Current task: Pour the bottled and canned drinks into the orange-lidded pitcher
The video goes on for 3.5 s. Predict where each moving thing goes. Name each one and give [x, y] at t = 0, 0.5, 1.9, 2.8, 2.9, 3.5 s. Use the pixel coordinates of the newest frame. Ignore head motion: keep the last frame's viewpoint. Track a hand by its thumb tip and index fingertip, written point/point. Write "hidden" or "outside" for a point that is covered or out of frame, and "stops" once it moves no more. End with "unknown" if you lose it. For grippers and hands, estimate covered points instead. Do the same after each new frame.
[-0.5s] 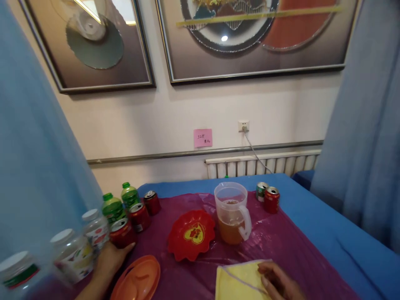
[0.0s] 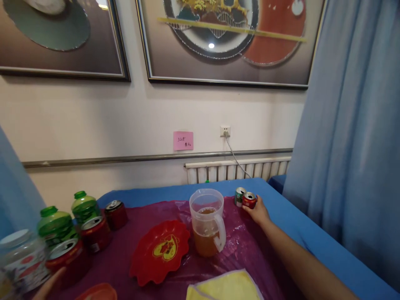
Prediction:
red drink can: [249, 203] [248, 264] [196, 191] [203, 193] [203, 192] [202, 189]
right hand: [245, 205]/[253, 196] [243, 267]/[245, 239] [231, 291]/[227, 283] stops

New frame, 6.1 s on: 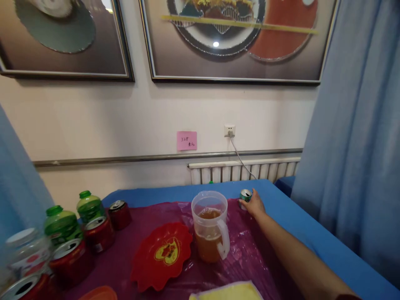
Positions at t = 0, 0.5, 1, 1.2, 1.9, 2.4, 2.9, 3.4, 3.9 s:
green drink can: [246, 199] [257, 212] outside outside [187, 199] [194, 193] [203, 188] [212, 193] [210, 199]
right hand: [241, 199]/[251, 189] [252, 210]/[263, 196] outside/[234, 263] outside/[233, 262] outside/[241, 287] outside/[241, 292] outside/[242, 293] outside/[244, 296] outside/[244, 296]

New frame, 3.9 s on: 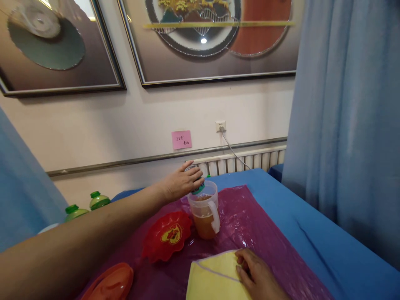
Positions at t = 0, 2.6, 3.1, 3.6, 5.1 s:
green drink can: [198, 186] outside stops
clear plastic pitcher: [204, 211] [204, 211] [204, 211] hidden [222, 195]
purple plastic sheet: [187, 253] [184, 266] [183, 265] [183, 265] hidden
right hand: [240, 269]/[234, 261] [253, 195]/[255, 196] [251, 195]/[255, 198] [251, 198]/[254, 197] unknown

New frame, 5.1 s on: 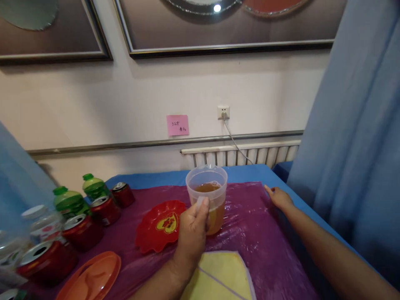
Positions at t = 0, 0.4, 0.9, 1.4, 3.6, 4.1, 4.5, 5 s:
clear plastic pitcher: [208, 200] [202, 202] [200, 210] [201, 215] [197, 215] stops
red scalloped plastic dish: [162, 226] [162, 226] [162, 226] [162, 226] [159, 233] [160, 227] [145, 210] [161, 169]
purple plastic sheet: hidden [157, 266] [149, 279] [148, 275] [142, 279] stops
left hand: [206, 199]/[203, 223] [196, 204]/[193, 231] [193, 215]/[188, 243] [192, 220]/[187, 248] [144, 231]/[138, 230] [138, 224]/[142, 220] [123, 207]/[128, 204] [137, 165]/[142, 164]

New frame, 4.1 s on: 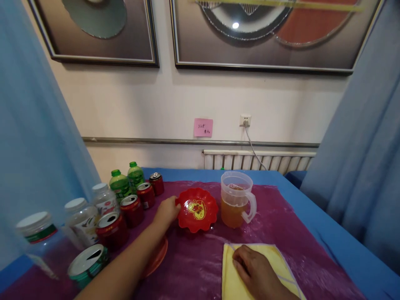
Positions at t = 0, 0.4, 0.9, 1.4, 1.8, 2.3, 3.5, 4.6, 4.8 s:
red scalloped plastic dish: [197, 209] [188, 192] [209, 157] [224, 156] [232, 153] [239, 153] [200, 212] [186, 210] [186, 210]
orange pitcher lid: [153, 255] [153, 255] [153, 255] [153, 255] [153, 255] [153, 255] [153, 255] [153, 255] [144, 253]
yellow cloth: [258, 272] [258, 272] [258, 272] [258, 272] [258, 272] [258, 272] [258, 272] [236, 287] [234, 274]
left hand: [177, 204]/[179, 202] [169, 188]/[171, 187] [189, 152]/[190, 153] [208, 145]/[208, 143] [220, 138]/[218, 137] [223, 142]/[223, 141] [185, 214]/[181, 212] unknown
right hand: [238, 262]/[235, 267] [238, 264]/[233, 266] [238, 265]/[232, 263] [237, 264]/[231, 261] [236, 263]/[231, 261] [237, 263]/[232, 262] outside/[246, 282] [241, 251]/[239, 249] [209, 262]/[207, 265]

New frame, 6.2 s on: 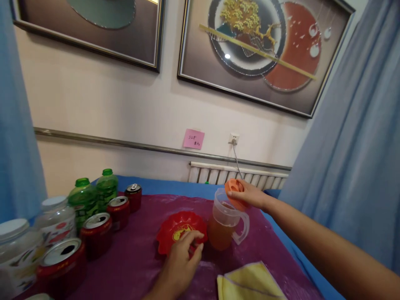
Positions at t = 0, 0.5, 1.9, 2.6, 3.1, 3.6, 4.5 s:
orange pitcher lid: [236, 193] [228, 199] [228, 200] [231, 201] stops
left hand: [201, 248]/[205, 243] [197, 264]/[204, 265] [196, 255]/[201, 256] [196, 255]/[201, 256] [198, 252]/[202, 248] [186, 238]/[186, 226] [147, 182]/[154, 212]
right hand: [228, 194]/[232, 187] [216, 202]/[226, 197] [240, 211]/[242, 224] [248, 196]/[252, 211] [261, 204]/[258, 208] [238, 226]/[218, 229] [225, 195]/[211, 217]

